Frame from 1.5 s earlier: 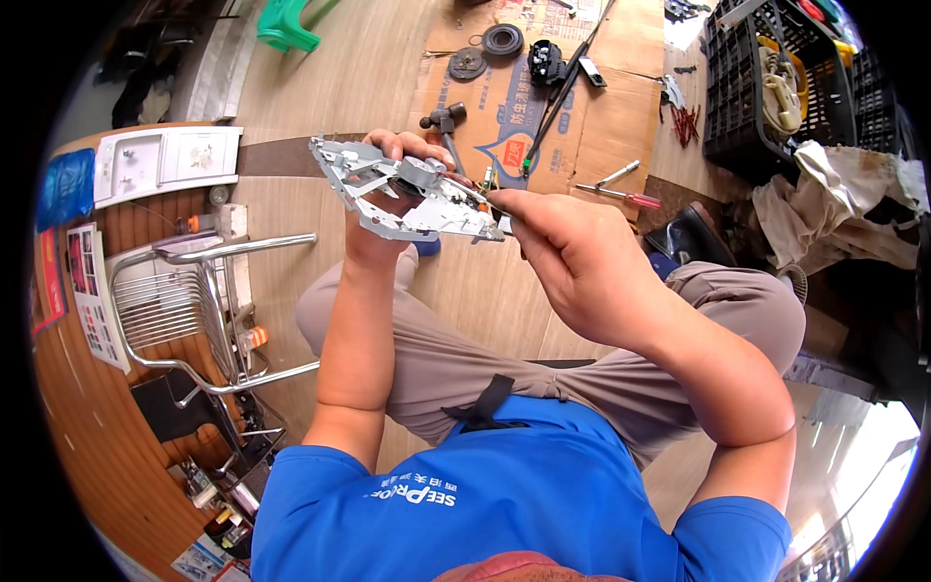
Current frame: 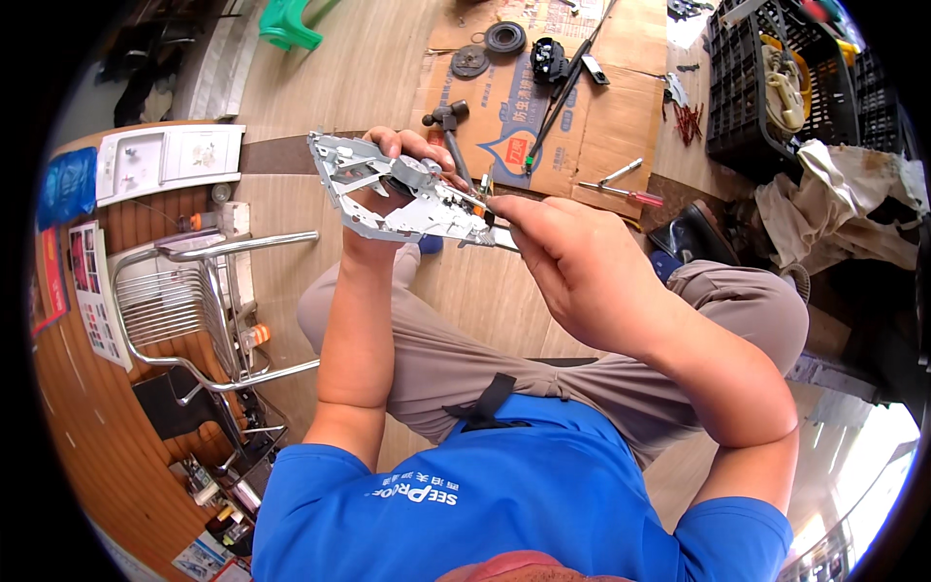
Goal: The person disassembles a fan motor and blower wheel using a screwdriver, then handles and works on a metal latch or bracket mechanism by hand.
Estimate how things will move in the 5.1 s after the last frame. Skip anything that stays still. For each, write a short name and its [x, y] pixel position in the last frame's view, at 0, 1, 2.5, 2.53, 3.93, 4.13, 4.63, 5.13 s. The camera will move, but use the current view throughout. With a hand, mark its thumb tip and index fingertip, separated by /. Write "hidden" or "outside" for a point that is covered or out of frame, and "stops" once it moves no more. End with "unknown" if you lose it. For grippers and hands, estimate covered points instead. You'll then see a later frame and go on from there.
gray metal drive chassis with ribbon cable: [404, 192] [400, 194] [401, 201] [401, 201] [395, 207] [396, 205] [397, 205] [408, 219]
small cylindrical motor: [413, 173] [413, 174] [416, 181] [416, 181] [411, 182] [414, 180] [412, 180] [421, 195]
left hand: [369, 172]/[396, 159] [363, 165]/[396, 162] [361, 152]/[397, 164] [361, 151]/[396, 163] [369, 167]/[392, 166] [366, 167]/[390, 163] [364, 179]/[395, 166] [382, 189]/[400, 170]
right hand: [528, 245]/[505, 214] [512, 239]/[496, 209] [520, 240]/[501, 220] [520, 240]/[502, 220] [519, 232]/[493, 212] [514, 231]/[485, 217] [511, 243]/[489, 216] [539, 252]/[497, 208]

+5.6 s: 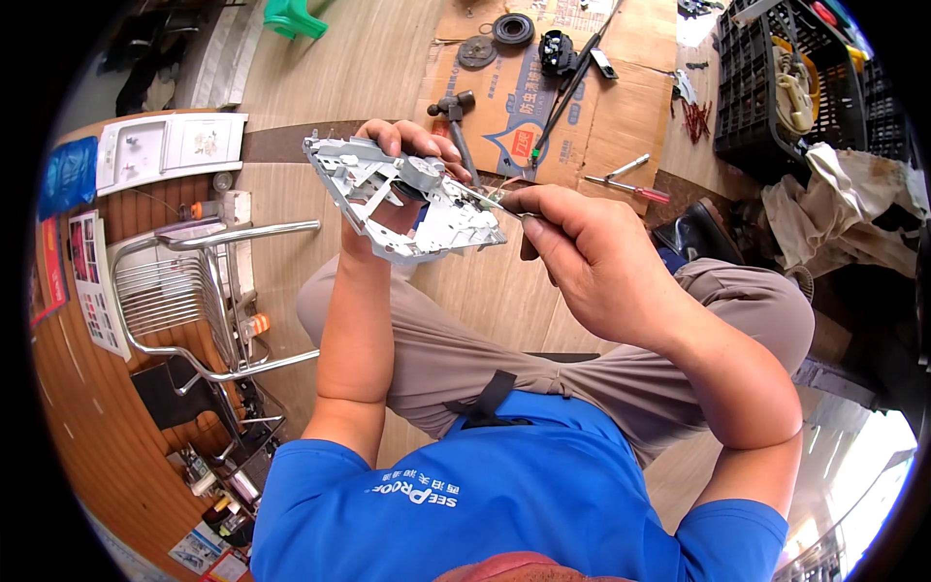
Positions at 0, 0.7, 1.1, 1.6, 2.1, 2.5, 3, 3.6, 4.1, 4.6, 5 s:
gray metal drive chassis with ribbon cable: [400, 199] [345, 197] [287, 247] [284, 250] [297, 287] [290, 279] [326, 250] [415, 156] [529, 144] [502, 149] [524, 172]
small cylindrical motor: [420, 175] [388, 146] [371, 134] [348, 149] [374, 157] [360, 163] [408, 164] [513, 100] [568, 124] [554, 138] [543, 153]
small green-handled screwdriver: [508, 211] [566, 142] [602, 170] [584, 174] [601, 226] stops
left hand: [380, 176]/[396, 153] [343, 152]/[379, 134] [354, 163]/[366, 134] [329, 180]/[345, 148] [349, 186]/[370, 151] [341, 183]/[361, 146] [360, 167]/[401, 126] [420, 118]/[468, 112] [511, 148]/[528, 143] [518, 137]/[523, 140] [531, 139]/[541, 145]
right hand: [536, 226]/[513, 206] [592, 142]/[585, 139] [611, 169]/[612, 165] [597, 177]/[597, 173] [618, 152]/[626, 147] [437, 150]/[417, 133] [432, 190]/[408, 169] [525, 93]/[511, 95] [572, 119]/[566, 122] [558, 141]/[550, 132] [546, 157]/[539, 152]

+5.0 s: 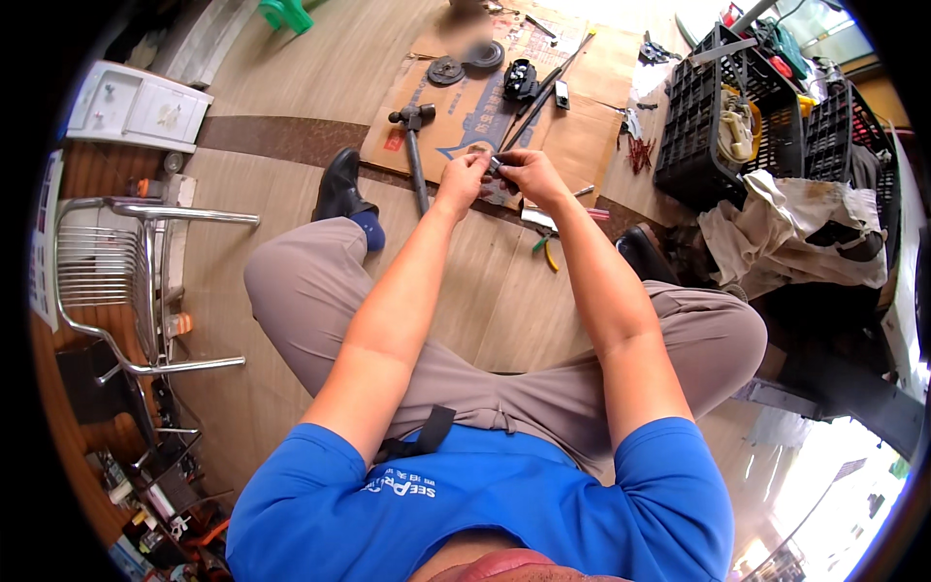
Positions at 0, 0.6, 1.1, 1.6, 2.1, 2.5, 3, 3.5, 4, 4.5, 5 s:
small cylindrical motor: [495, 164] [488, 157] [431, 117] [359, 76] [372, 72] [382, 65] [433, 97] [452, 107] [444, 115] [446, 118] [441, 108]
small green-handled screwdriver: [541, 242] [541, 242] [541, 242] [541, 242] [551, 242] [512, 165] outside [465, 33] [445, 26] [434, 43] [428, 33]
left hand: [486, 150]/[493, 158] [481, 158]/[486, 170] [412, 110]/[430, 112] [339, 82]/[365, 68] [353, 67]/[380, 57] [362, 64]/[392, 56] [420, 96]/[439, 92] [437, 103]/[459, 99] [447, 124]/[458, 109] [451, 126]/[460, 116] [450, 111]/[459, 111]
right hand: [497, 168]/[491, 164] [487, 170]/[485, 168] [525, 151]/[519, 151] [580, 211]/[583, 211] [568, 229]/[569, 228] [522, 160]/[522, 158] [502, 118]/[491, 106] [498, 140]/[475, 105] [504, 149]/[471, 117] [501, 157]/[471, 124] [484, 145]/[458, 102]

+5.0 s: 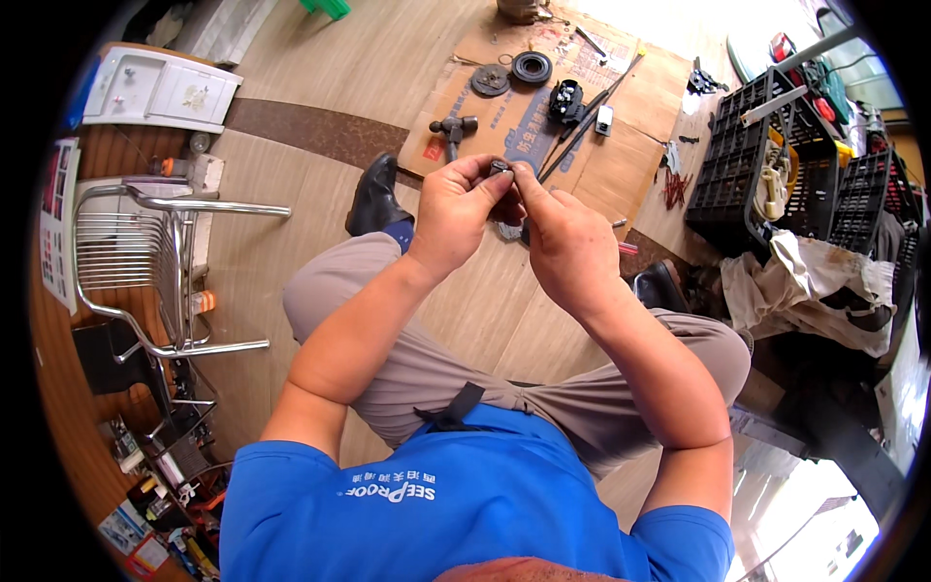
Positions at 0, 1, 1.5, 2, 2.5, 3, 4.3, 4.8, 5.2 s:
small cylindrical motor: [499, 169] [510, 177] [507, 160] [499, 164] [504, 170] [510, 175] [525, 191] [484, 156] [491, 161]
small green-handled screwdriver: [522, 192] [519, 187] [516, 187] [515, 195] [520, 195] [528, 185] [548, 192] stops
left hand: [508, 175]/[516, 173] [516, 188]/[526, 172] [507, 168]/[517, 156] [494, 171]/[502, 152] [502, 180]/[515, 156] [515, 185]/[522, 165] [522, 204]/[535, 182] [463, 149]/[496, 156] [473, 160]/[505, 166]
right hand: [538, 214]/[518, 168] [549, 211]/[522, 177] [538, 200]/[529, 158] [534, 205]/[532, 201] [538, 207]/[532, 197] [535, 205]/[524, 194] [542, 201]/[541, 199] stops

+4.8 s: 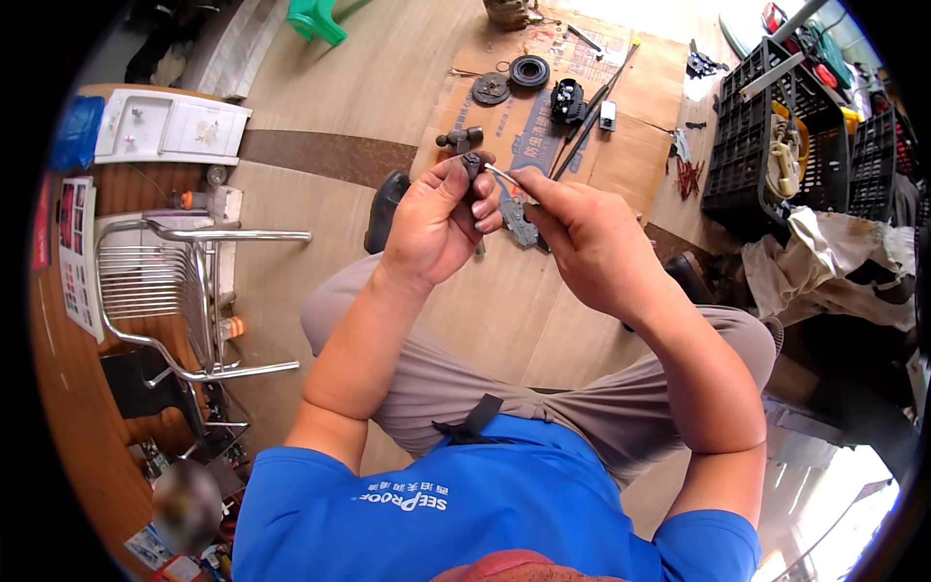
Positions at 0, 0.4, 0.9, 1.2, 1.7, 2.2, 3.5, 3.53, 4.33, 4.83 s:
small cylindrical motor: [471, 163] [479, 168] [475, 180] [477, 185] [480, 187] [483, 184] [481, 174] stops
left hand: [449, 159]/[483, 162] [460, 168]/[494, 170] [485, 191]/[492, 177] [489, 195]/[495, 181] [494, 193]/[502, 189] [495, 190]/[502, 187] [465, 167]/[500, 164] [465, 167]/[500, 164] [479, 181]/[503, 166] [477, 178]/[500, 173]
right hand: [537, 212]/[536, 200] [538, 216]/[530, 197] [555, 224]/[517, 178] [553, 226]/[515, 186] [545, 239]/[513, 191] [544, 229]/[518, 188] [538, 214]/[524, 182] stops

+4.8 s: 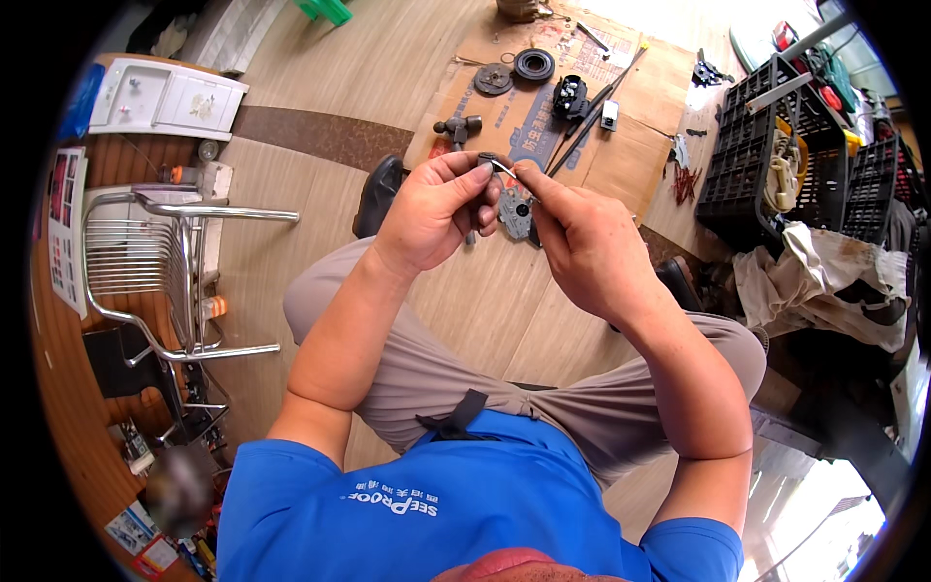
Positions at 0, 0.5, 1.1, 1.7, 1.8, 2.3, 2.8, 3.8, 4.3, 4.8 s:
small cylindrical motor: [486, 163] [480, 172] [480, 180] [479, 190] [480, 196] [486, 201] [490, 219] [491, 221] [493, 207] [495, 207]
small green-handled screwdriver: [509, 172] [505, 176] [504, 182] [507, 203] [506, 208] [506, 211] [508, 232] [511, 235] [512, 219] [512, 217]
left hand: [481, 165]/[505, 161] [493, 179]/[507, 168] [497, 193]/[507, 180] [498, 202]/[499, 197] [500, 208]/[497, 204] [502, 211]/[504, 212] [513, 231]/[500, 225] [507, 229]/[498, 234] [511, 211]/[506, 224] [513, 215]/[506, 223]
right hand: [542, 213]/[527, 176] [542, 216]/[521, 174] [549, 226]/[524, 185] [548, 236]/[521, 198] [546, 241]/[519, 207] [548, 237]/[520, 214] [544, 247]/[520, 226] [526, 252]/[514, 232] [536, 237]/[518, 219] [534, 245]/[512, 220]

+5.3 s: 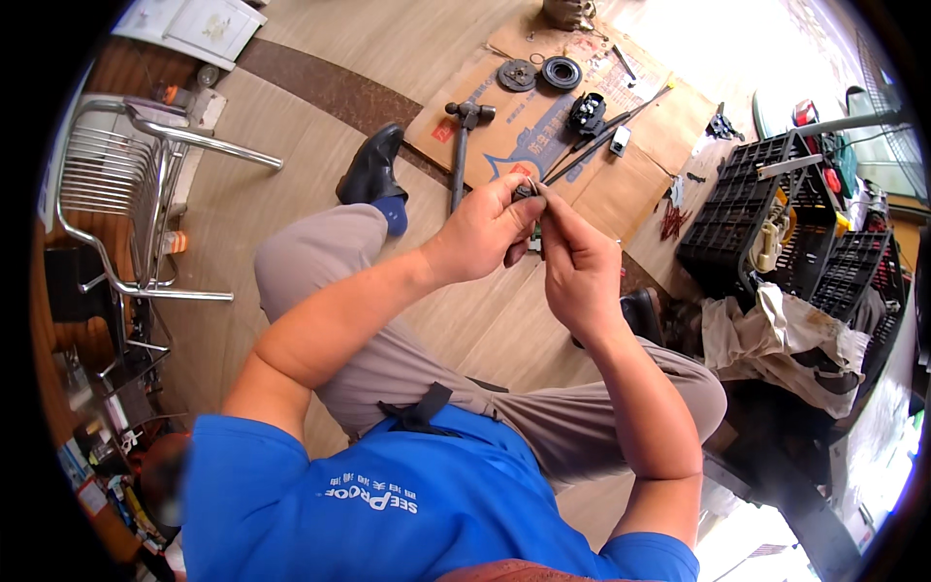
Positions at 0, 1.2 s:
small green-handled screwdriver: [535, 189] [544, 209]
left hand: [538, 201]/[539, 210] [534, 210]/[543, 190]
right hand: [545, 219]/[538, 192] [565, 244]/[553, 202]

